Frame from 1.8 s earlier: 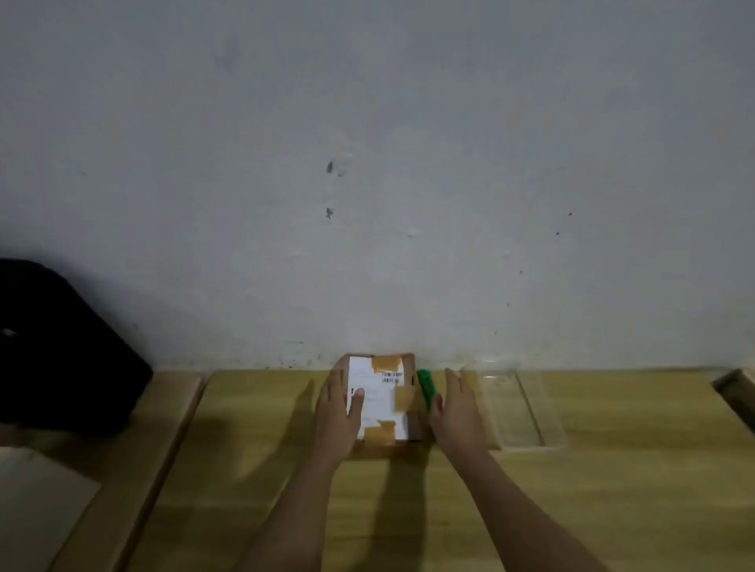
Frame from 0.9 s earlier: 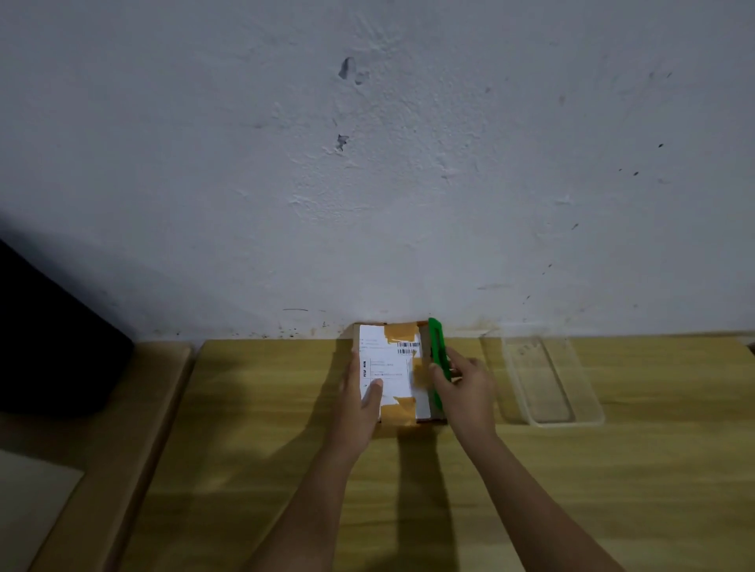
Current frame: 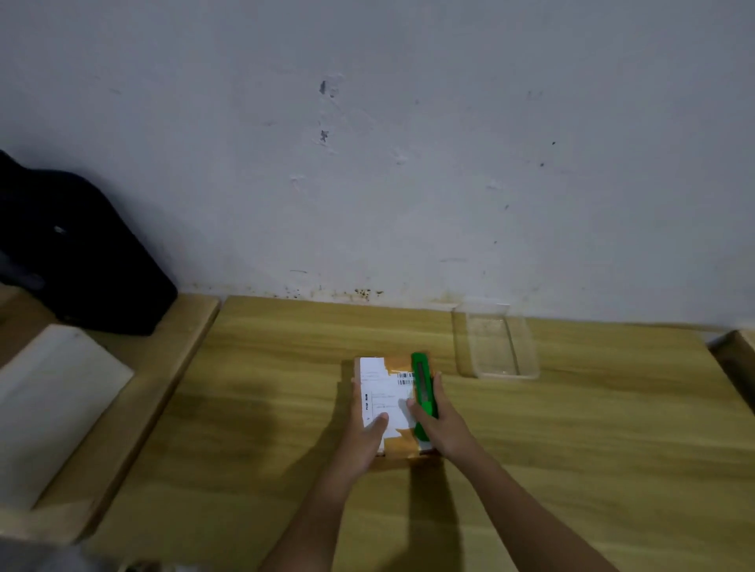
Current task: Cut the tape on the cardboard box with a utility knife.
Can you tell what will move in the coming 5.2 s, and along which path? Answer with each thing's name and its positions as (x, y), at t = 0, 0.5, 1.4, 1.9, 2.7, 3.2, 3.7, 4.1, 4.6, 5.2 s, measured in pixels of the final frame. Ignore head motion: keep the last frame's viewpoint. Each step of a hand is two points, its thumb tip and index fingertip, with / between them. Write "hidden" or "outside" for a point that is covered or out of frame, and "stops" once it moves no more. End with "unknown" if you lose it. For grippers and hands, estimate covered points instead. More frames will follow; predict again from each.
small cardboard box with white label: (395, 405) (433, 484) (408, 448) (414, 436) (413, 433) (414, 435) (427, 429) (448, 432) (455, 440) (446, 421)
green utility knife: (423, 393) (479, 446) (479, 416) (479, 411) (480, 413) (518, 455) (542, 447) (543, 439) (534, 440) (503, 412)
left hand: (388, 416)/(359, 377) (423, 527)/(368, 506) (383, 439)/(340, 414) (390, 425)/(347, 403) (392, 426)/(348, 405) (389, 422)/(345, 404) (409, 431)/(360, 418) (433, 463)/(394, 434) (485, 494)/(413, 423) (486, 467)/(406, 412)
right hand: (405, 398)/(437, 367) (485, 471)/(483, 426) (490, 423)/(484, 403) (490, 421)/(485, 399) (491, 419)/(479, 400) (534, 462)/(517, 437) (554, 462)/(550, 439) (556, 453)/(553, 431) (546, 453)/(540, 432) (516, 424)/(507, 404)

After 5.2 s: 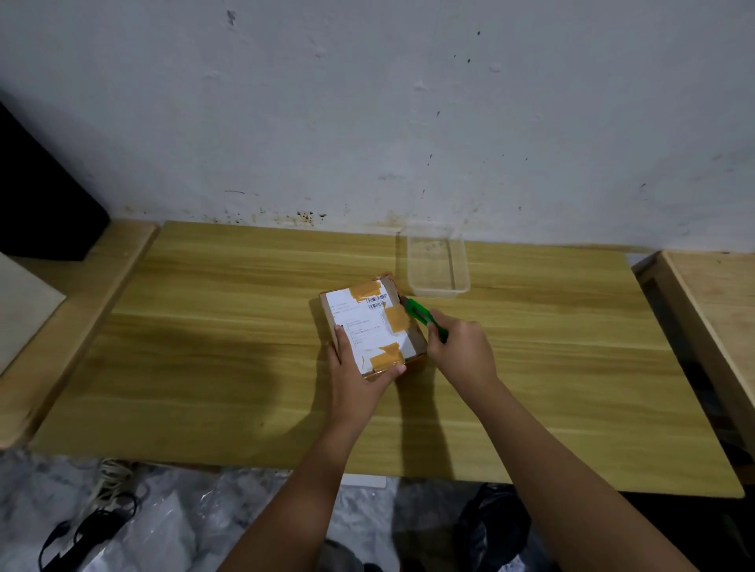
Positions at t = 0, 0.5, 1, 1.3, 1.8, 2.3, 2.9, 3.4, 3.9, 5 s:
small cardboard box with white label: (373, 328) (374, 326) (375, 328) (374, 327) (374, 327) (373, 325) (374, 335) (376, 333) (344, 324) (344, 324)
green utility knife: (423, 316) (432, 335) (446, 351) (457, 334) (431, 321) (434, 340) (456, 321) (424, 299) (424, 313) (397, 312)
left hand: (405, 364)/(336, 321) (404, 362)/(335, 324) (405, 363)/(334, 324) (405, 362)/(333, 324) (404, 362)/(333, 324) (406, 359)/(332, 323) (365, 339)/(326, 314) (368, 325)/(350, 281) (343, 347)/(300, 326) (363, 353)/(296, 316)
right hand: (434, 325)/(429, 309) (444, 341)/(439, 327) (457, 359)/(452, 340) (467, 342)/(464, 323) (439, 328)/(435, 309) (444, 343)/(438, 333) (464, 331)/(464, 314) (432, 309)/(433, 293) (431, 322)/(429, 304) (413, 323)/(407, 310)

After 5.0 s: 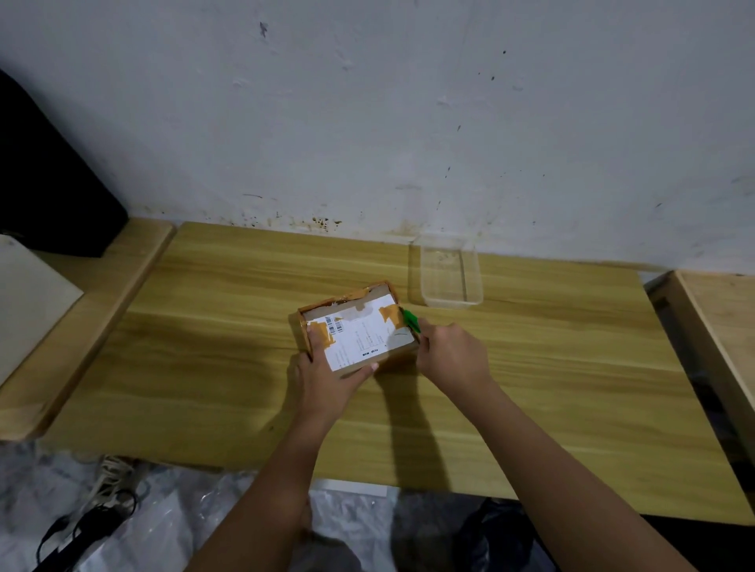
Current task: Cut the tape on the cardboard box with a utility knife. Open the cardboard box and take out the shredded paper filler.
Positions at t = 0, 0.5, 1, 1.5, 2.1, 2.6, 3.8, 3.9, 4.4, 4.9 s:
small cardboard box with white label: (357, 331) (359, 334) (360, 320) (342, 309) (324, 293) (322, 289) (309, 318) (316, 328) (353, 351) (351, 353)
green utility knife: (412, 322) (470, 344) (448, 322) (411, 266) (359, 235) (352, 231) (360, 242) stops
left hand: (376, 362)/(310, 322) (372, 355)/(314, 323) (330, 339)/(298, 329) (308, 298)/(278, 296) (305, 263)/(290, 244) (309, 259)/(299, 239) (258, 326)/(246, 314) (261, 330)/(248, 319) (297, 325)/(301, 321) (301, 327)/(302, 319)
right hand: (427, 334)/(421, 321) (469, 349)/(467, 325) (448, 331)/(454, 316) (426, 306)/(433, 286) (384, 279)/(391, 261) (386, 265)/(395, 257) (360, 298)/(361, 297) (363, 314)/(370, 318) (386, 380)/(382, 366) (390, 353)/(389, 357)

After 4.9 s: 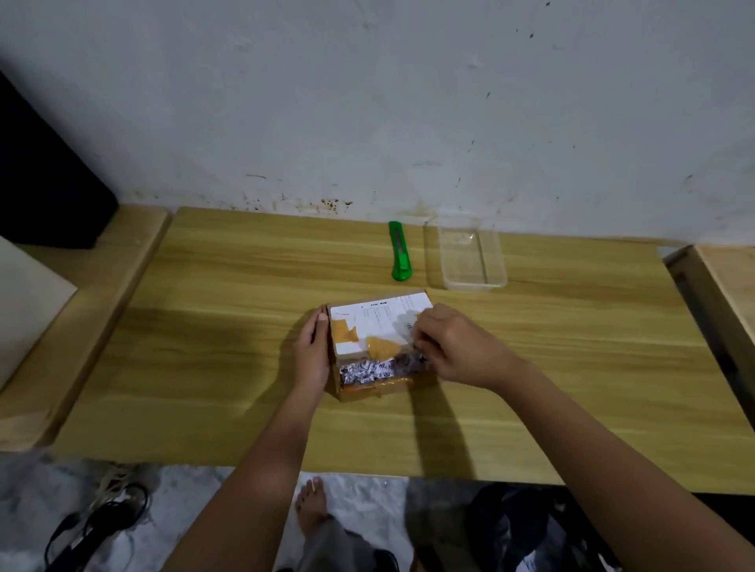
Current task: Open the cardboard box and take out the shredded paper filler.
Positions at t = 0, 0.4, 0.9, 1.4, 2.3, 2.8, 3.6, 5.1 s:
small cardboard box with white label: (380, 344) (385, 325) (382, 322) (391, 321) stops
pile of white shredded paper: (377, 370) (377, 370) (377, 370) (377, 370) (390, 350) (389, 352) (389, 336) (583, 388)
left hand: (322, 318)/(321, 310) (324, 316)/(321, 305) (326, 313)/(323, 303) (348, 320)/(339, 296) (382, 375)/(381, 320) (379, 374)/(379, 328) (380, 353)/(381, 289) (575, 404)/(590, 342)
right hand: (423, 343)/(422, 348) (403, 220)/(398, 217) (408, 273)/(415, 237) (432, 292)/(438, 269) (393, 372)/(393, 318) (388, 363)/(390, 327) (396, 352)/(394, 301) (588, 413)/(593, 355)

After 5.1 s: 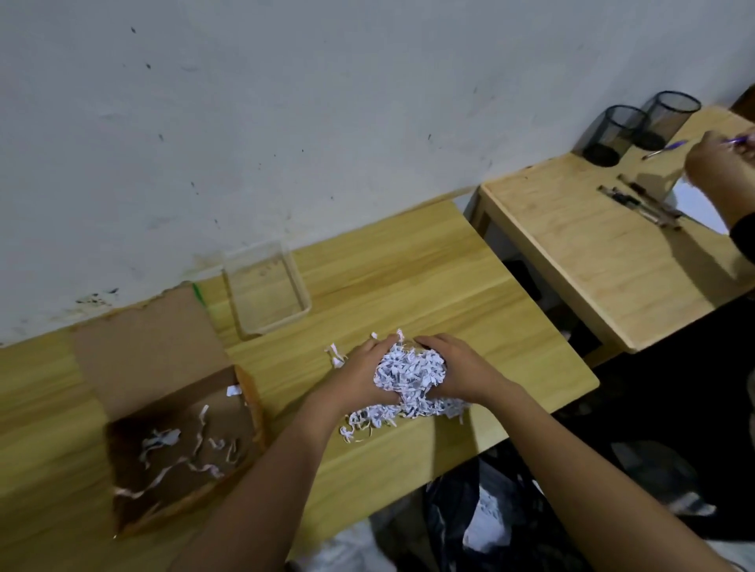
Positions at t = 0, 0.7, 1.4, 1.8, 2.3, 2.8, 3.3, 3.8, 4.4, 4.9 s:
small cardboard box with white label: (171, 419) (171, 419) (192, 408) (196, 404) (199, 404) (201, 400) (202, 400) (201, 401) (207, 397) (206, 396)
small clump of paper shreds: (171, 454) (171, 454) (171, 454) (171, 454) (168, 448) (150, 448) (158, 439) (164, 435) (157, 444) (159, 452)
left hand: (403, 401)/(400, 331) (302, 362)/(301, 342) (108, 433)/(115, 416) (113, 431)/(116, 415) (112, 430)/(116, 415) (120, 432)/(122, 415) stops
right hand: (423, 400)/(415, 337) (364, 351)/(354, 318) (186, 440)/(203, 389) (207, 425)/(212, 388) (224, 441)/(205, 476) (180, 450)/(155, 463) (165, 466)/(163, 472) (190, 435)/(182, 411) (155, 482)/(148, 425) (158, 467)/(141, 447)

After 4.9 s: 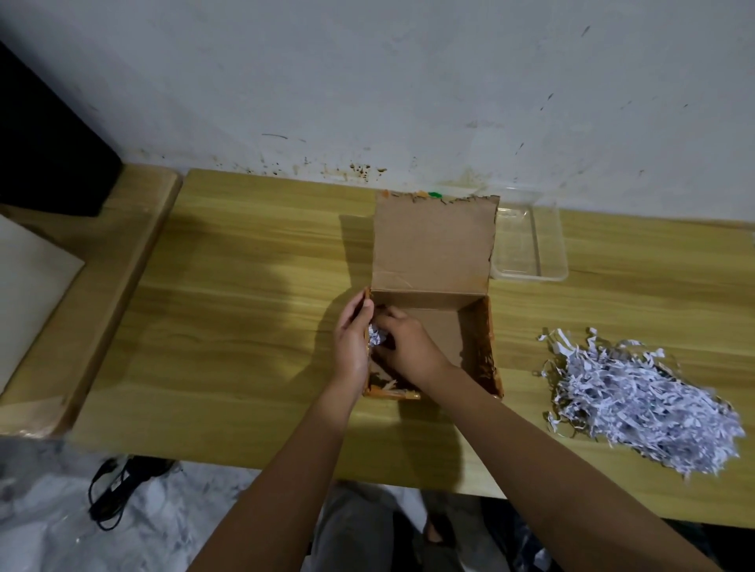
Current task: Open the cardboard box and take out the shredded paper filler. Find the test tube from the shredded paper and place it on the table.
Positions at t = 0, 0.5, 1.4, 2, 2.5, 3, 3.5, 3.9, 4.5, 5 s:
pile of white shredded paper: (643, 402) (643, 402) (661, 409) (652, 406) (635, 408) (597, 392) (587, 381) stops
test tube in mint green wrap: hidden hidden hidden (726, 428) (726, 428) (695, 417) (749, 406) (670, 272) (607, 267) (607, 267)
left hand: (372, 303)/(366, 289) (371, 303)/(365, 288) (649, 418)/(641, 361) (637, 407)/(620, 367) (599, 392)/(573, 364) (588, 390)/(563, 370) (577, 380)/(552, 350) (582, 379)/(553, 359) (607, 386)/(603, 357) (609, 376)/(590, 334)
right hand: (377, 348)/(366, 323) (381, 350)/(376, 343) (690, 410)/(687, 376) (676, 422)/(673, 397) (747, 433)/(749, 410) (671, 418)/(674, 394) (740, 410)/(737, 391) (679, 281)/(675, 273) (657, 287)/(656, 285) (705, 420)/(702, 393)

